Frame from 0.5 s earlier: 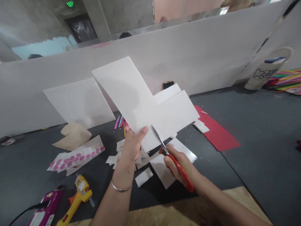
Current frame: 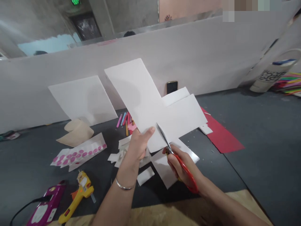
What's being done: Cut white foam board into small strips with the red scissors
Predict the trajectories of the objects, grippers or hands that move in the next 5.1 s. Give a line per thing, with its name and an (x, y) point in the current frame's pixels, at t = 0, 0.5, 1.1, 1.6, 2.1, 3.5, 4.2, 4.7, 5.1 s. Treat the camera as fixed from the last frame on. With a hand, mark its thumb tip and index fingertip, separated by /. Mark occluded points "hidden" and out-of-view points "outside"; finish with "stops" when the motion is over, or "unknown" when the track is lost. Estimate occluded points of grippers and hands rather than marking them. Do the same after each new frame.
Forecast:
red-handled scissors: (173, 155) (173, 154) (174, 155) (171, 158) (167, 161) (172, 156) stops
large notched white foam board: (147, 105) (147, 106) (149, 105) (144, 108) (132, 109) (149, 110) (147, 108) (147, 110) (143, 108)
left hand: (156, 126)/(150, 116) (156, 126)/(151, 120) (158, 127)/(153, 117) (149, 122)/(145, 119) (138, 120)/(135, 119) (154, 125)/(149, 118) (156, 126)/(151, 118) (156, 125)/(154, 121) (153, 124)/(149, 120)

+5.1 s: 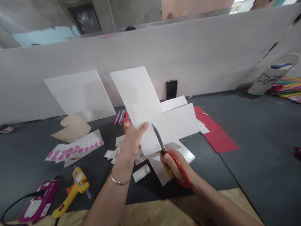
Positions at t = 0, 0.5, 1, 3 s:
red-handled scissors: (169, 154) (169, 153) (171, 153) (206, 144)
large notched white foam board: (142, 105) (142, 106) (148, 109) (126, 109)
left hand: (151, 122)/(148, 118) (151, 122)/(148, 118) (155, 123)/(150, 118) (129, 127)/(129, 123)

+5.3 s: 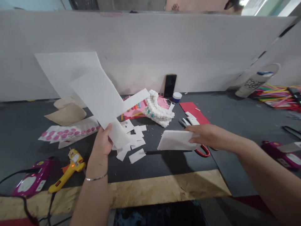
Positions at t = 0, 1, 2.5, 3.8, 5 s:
large notched white foam board: (106, 104) (107, 105) hidden (121, 111) (121, 107)
rectangular white foam board piece: (176, 139) (183, 135) stops
glossy white foam board sheet: (178, 148) (184, 144) stops
small white foam strip: hidden (149, 119) (164, 116) (145, 129) (144, 128)
right hand: (192, 137)/(187, 134) (148, 122)/(152, 125) (163, 116)/(165, 120) (148, 135)/(149, 127) (148, 133)/(150, 127)

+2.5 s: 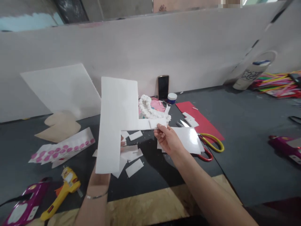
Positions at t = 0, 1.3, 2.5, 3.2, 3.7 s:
large notched white foam board: hidden (112, 123) (111, 120) (114, 120) (121, 102)
small white foam strip: (158, 124) (140, 139) (138, 139) (140, 140) (143, 138)
right hand: (157, 124)/(161, 128) (143, 145)/(144, 137) (143, 144)/(146, 137) (144, 142)/(150, 144) (145, 141)/(151, 142)

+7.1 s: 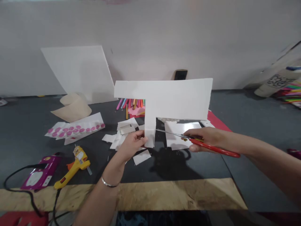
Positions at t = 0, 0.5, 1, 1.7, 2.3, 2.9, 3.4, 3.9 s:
red-handled scissors: hidden (185, 140) (183, 143) (180, 146) (172, 146) (163, 145) (163, 147) (163, 148)
large notched white foam board: (160, 100) (167, 105) (169, 106) (170, 108) (164, 118) stops
small white foam strip: (150, 138) (152, 142) (152, 143) (152, 144) (142, 128) (141, 127) (142, 128) (144, 131)
left hand: (151, 138)/(153, 135) (154, 143)/(157, 141) (153, 144)/(157, 141) (152, 144)/(156, 142) (141, 130)/(138, 129) (141, 129)/(139, 129) (141, 129)/(140, 130) (145, 131)/(142, 134)

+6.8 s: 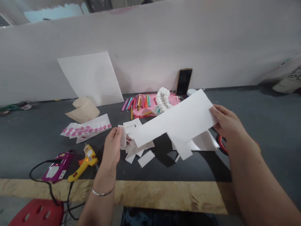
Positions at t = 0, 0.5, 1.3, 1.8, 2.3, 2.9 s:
large notched white foam board: hidden (167, 121) (160, 95) (156, 90) (149, 96) (148, 125)
small white foam strip: (122, 136) (131, 133) (146, 127) (128, 123) (123, 125) (135, 130)

